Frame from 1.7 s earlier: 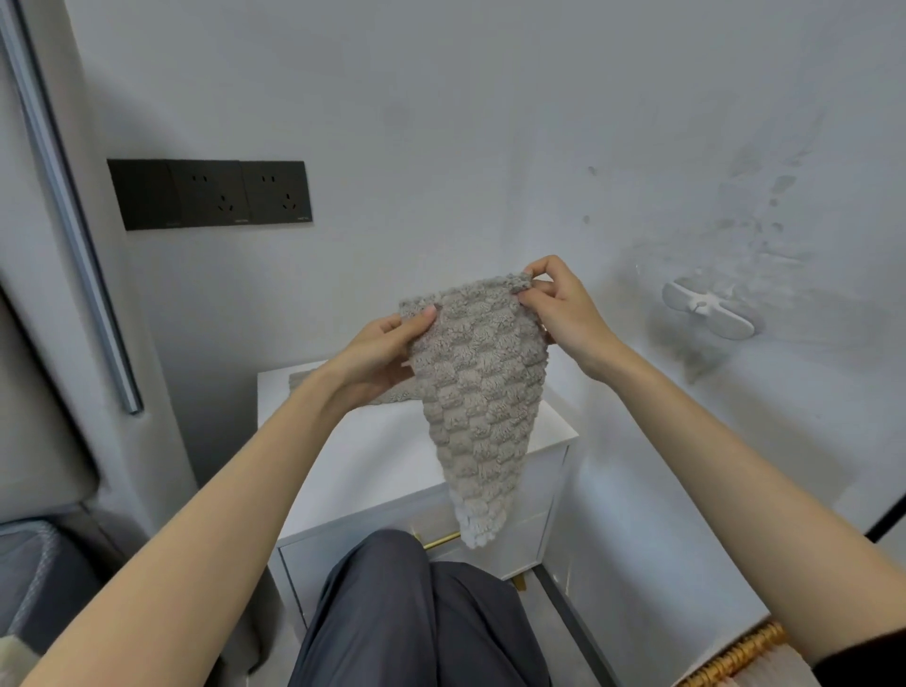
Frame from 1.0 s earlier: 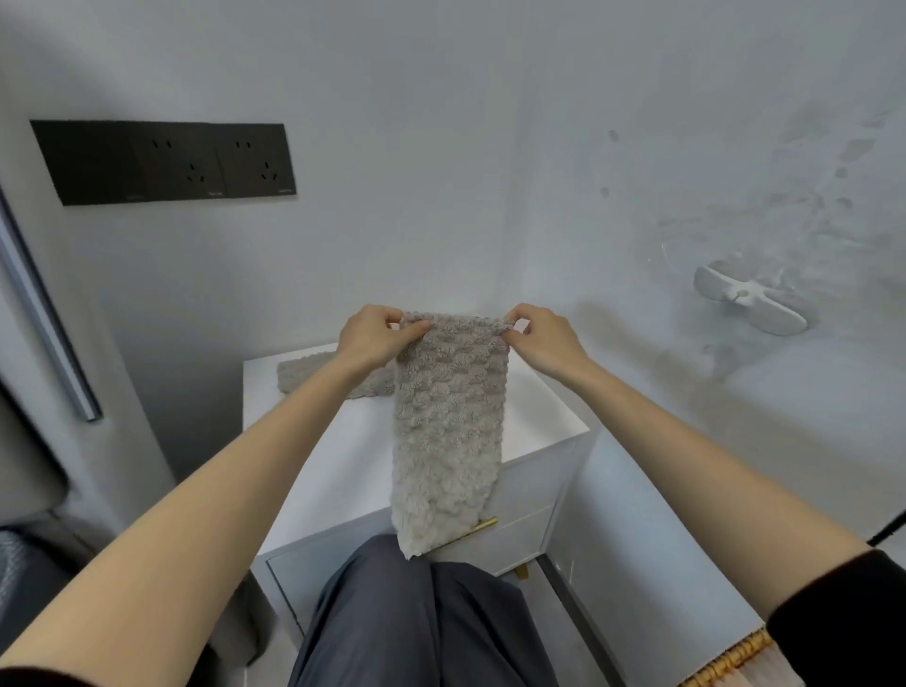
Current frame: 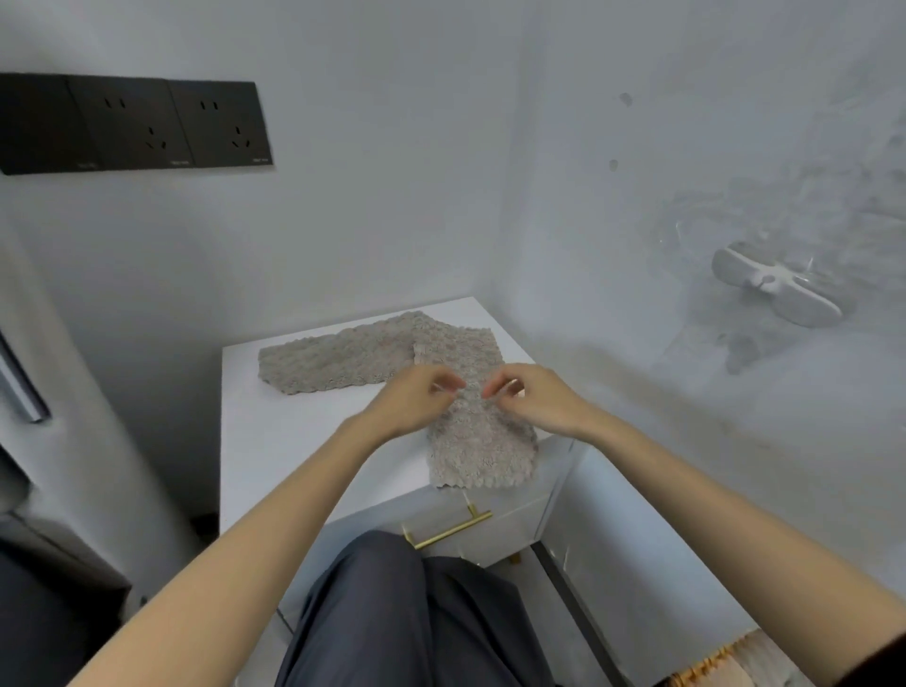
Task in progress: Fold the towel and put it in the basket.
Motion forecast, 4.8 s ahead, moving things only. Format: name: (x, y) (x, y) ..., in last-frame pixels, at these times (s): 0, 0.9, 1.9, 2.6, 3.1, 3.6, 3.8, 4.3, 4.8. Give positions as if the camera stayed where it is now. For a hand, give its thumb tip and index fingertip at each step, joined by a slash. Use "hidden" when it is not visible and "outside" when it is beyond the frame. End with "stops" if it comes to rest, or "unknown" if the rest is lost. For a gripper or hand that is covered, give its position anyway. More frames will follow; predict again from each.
left hand: (454, 392)/(463, 382) (454, 482)/(473, 435) (439, 428)/(415, 452) (438, 419)/(420, 447) (438, 420)/(431, 416) (443, 429)/(436, 429) (437, 424)/(424, 441) (436, 415)/(415, 447) (431, 418)/(414, 445)
right hand: (498, 401)/(483, 398) (536, 493)/(514, 463) (518, 420)/(528, 447) (479, 450)/(459, 426) (507, 443)/(493, 415) (516, 430)/(501, 417) (519, 421)/(526, 434) (513, 411)/(531, 409) (479, 453)/(464, 424)

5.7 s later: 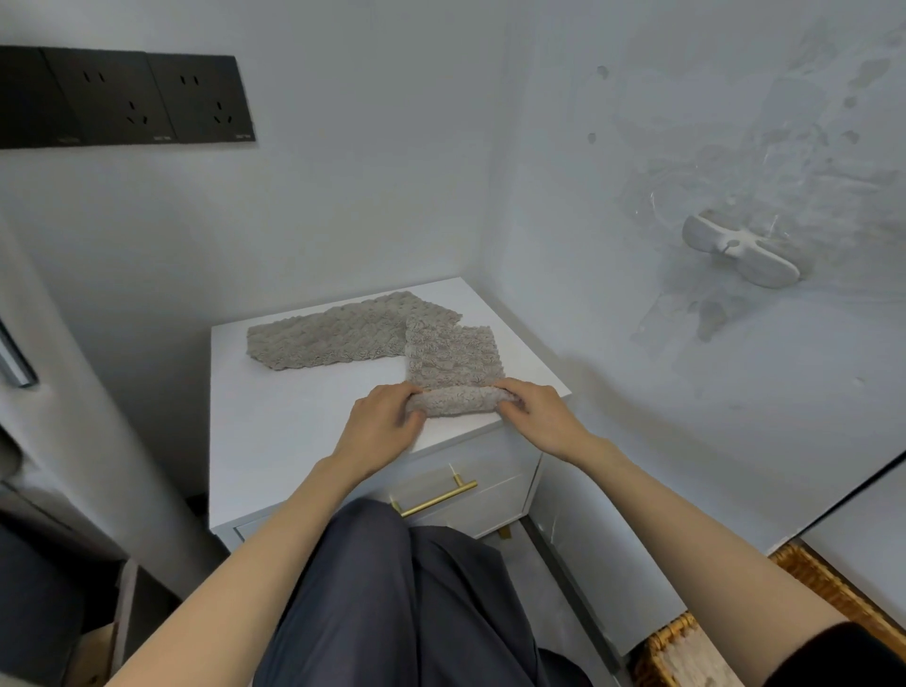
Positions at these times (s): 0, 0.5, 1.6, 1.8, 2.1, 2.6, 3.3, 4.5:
grey textured towel: (456, 374) (459, 392) (455, 389) (455, 389) (456, 392) (458, 402) (442, 401) (543, 481)
left hand: (422, 409)/(424, 395) (418, 386)/(404, 410) (421, 385)/(420, 385) (428, 409)/(435, 386) (423, 413)/(428, 388) (416, 384)/(400, 412) (417, 383)/(402, 414) (514, 412)/(501, 412)
right hand: (500, 401)/(482, 388) (499, 380)/(514, 402) (493, 411)/(476, 378) (504, 415)/(478, 383) (500, 415)/(478, 389) (487, 377)/(511, 397) (455, 389)/(449, 373) (539, 454)/(549, 443)

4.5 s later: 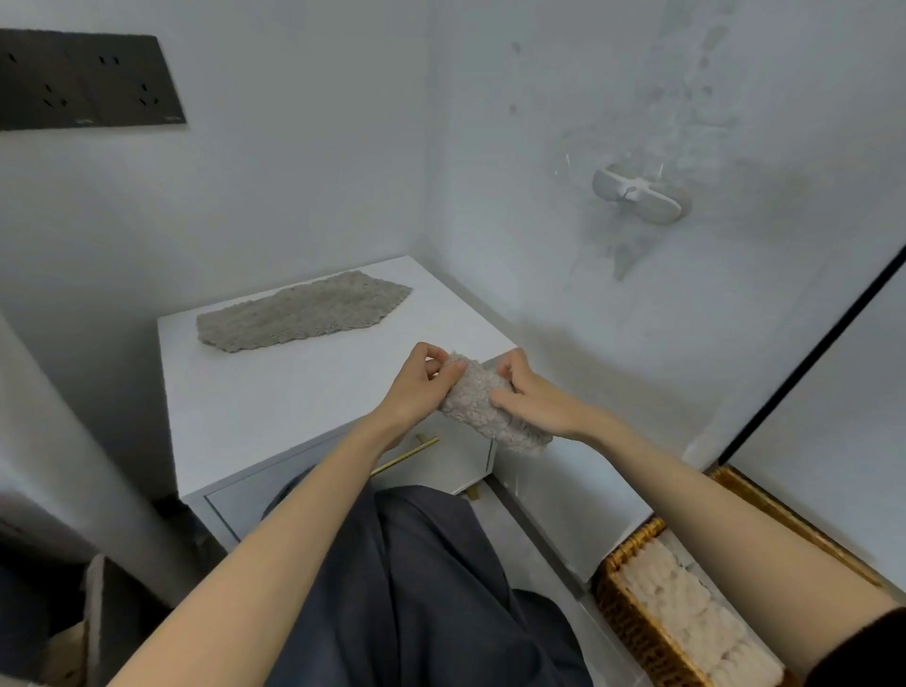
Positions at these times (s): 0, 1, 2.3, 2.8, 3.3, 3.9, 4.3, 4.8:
grey textured towel: (488, 405) (712, 606) (783, 611) (784, 611) (785, 611) hidden hidden hidden
left hand: (462, 358)/(451, 362) (638, 511)/(642, 508) (683, 550)/(699, 546) (686, 531)/(701, 530) (610, 488)/(624, 485) (357, 336)/(372, 322) (263, 380)/(266, 364) (261, 369)/(266, 371)
right hand: (488, 394)/(496, 383) (710, 588)/(722, 597) (749, 607)/(746, 615) (755, 565)/(758, 554) (643, 540)/(631, 526) (476, 359)/(462, 351) (368, 334)/(359, 318) (358, 319)/(356, 317)

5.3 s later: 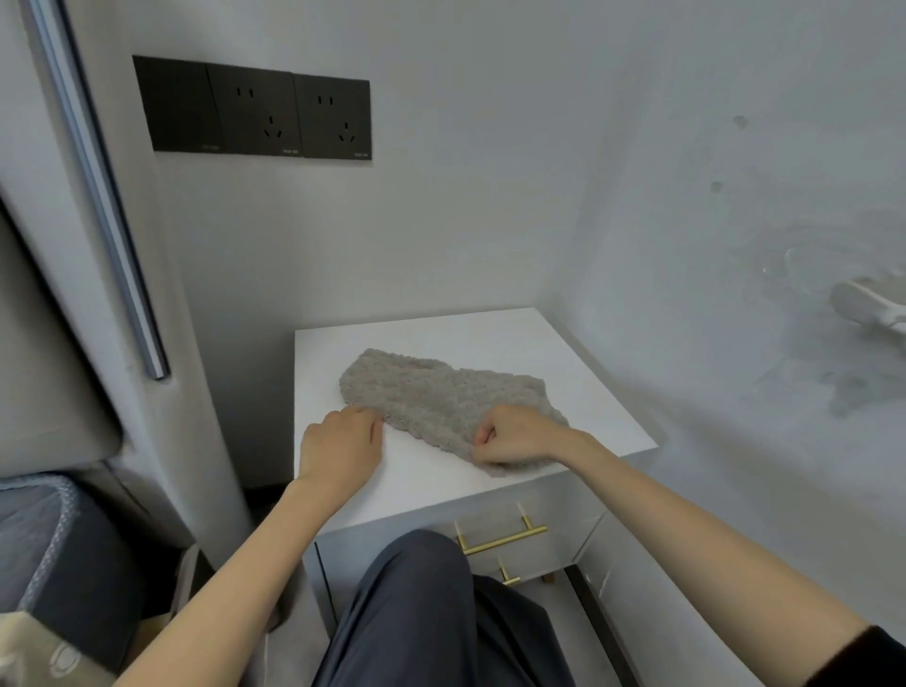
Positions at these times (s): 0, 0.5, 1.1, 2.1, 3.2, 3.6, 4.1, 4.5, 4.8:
grey textured towel: (447, 408) (464, 425) (466, 368) (479, 390) (476, 438) stops
left hand: (374, 412)/(379, 418) (370, 394)/(363, 395) (363, 316)/(354, 337) (374, 328)/(356, 362) (385, 393)/(360, 376) (384, 413)/(366, 431) (383, 392)/(370, 405) (380, 402)/(358, 393) (457, 406)/(454, 380)
right hand: (475, 455)/(493, 464) (535, 392)/(552, 418) (566, 344)/(556, 345) (615, 372)/(607, 375) (566, 394)/(584, 416) (579, 418)/(599, 436) (578, 406)/(587, 423) (584, 416)/(593, 418) (501, 417)/(493, 395)

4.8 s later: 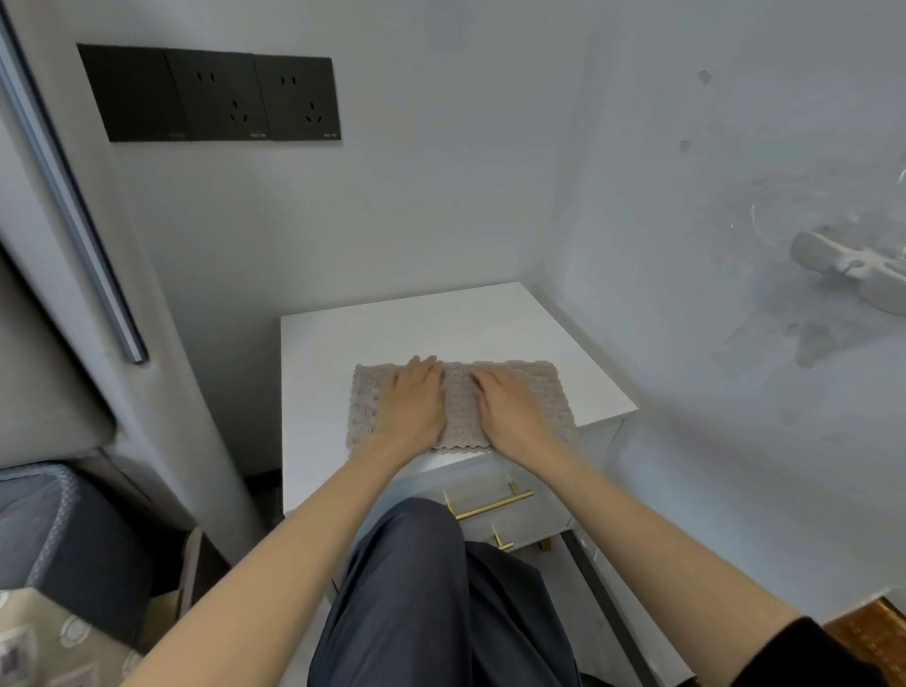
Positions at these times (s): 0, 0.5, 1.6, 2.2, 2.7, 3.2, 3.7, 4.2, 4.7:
grey textured towel: (462, 405) (457, 408) (467, 392) (450, 370) (448, 361) (453, 364) stops
left hand: (438, 380)/(435, 355) (425, 394)/(410, 363) (409, 379)/(390, 385) (430, 394)/(412, 383) (447, 427)/(456, 401) (442, 408)/(435, 404) (426, 396)/(390, 428) (425, 395)/(398, 430) (424, 403)/(438, 397)
right hand: (482, 388)/(475, 368) (492, 393)/(490, 364) (550, 329)/(539, 334) (452, 347)/(434, 345) (507, 420)/(481, 400) (492, 394)/(489, 395) (494, 387)/(508, 385) (456, 423)/(446, 391) (489, 416)/(465, 387)

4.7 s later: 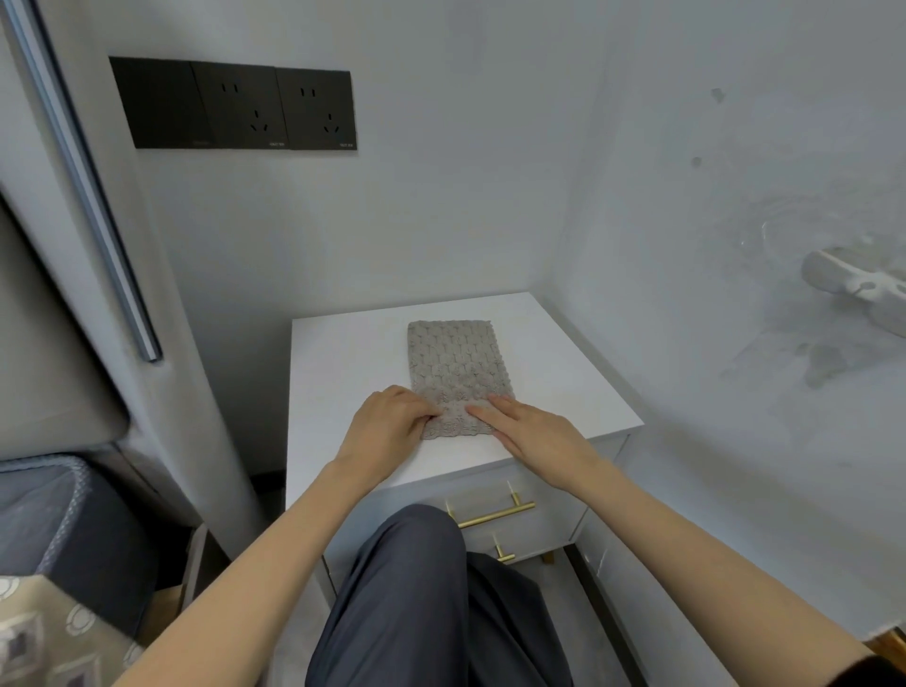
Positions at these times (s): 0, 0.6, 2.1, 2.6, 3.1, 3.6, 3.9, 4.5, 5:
grey textured towel: (459, 378) (462, 384) (464, 389) (465, 387) (468, 404) (460, 400) (464, 400) (468, 402) (469, 411)
left hand: (429, 410)/(443, 405) (420, 403)/(414, 419) (431, 401)/(442, 396) (426, 408)/(425, 405) (428, 399)/(412, 424) (424, 406)/(406, 427) (425, 406)/(412, 430) (429, 410)/(440, 395) (432, 417)/(427, 423)
right hand: (493, 425)/(470, 396) (515, 404)/(534, 425) (506, 427)/(490, 394) (514, 412)/(502, 408) (512, 391)/(521, 405) (477, 410)/(462, 388) (476, 433)/(467, 403) (517, 422)/(498, 386) (518, 416)/(513, 416)

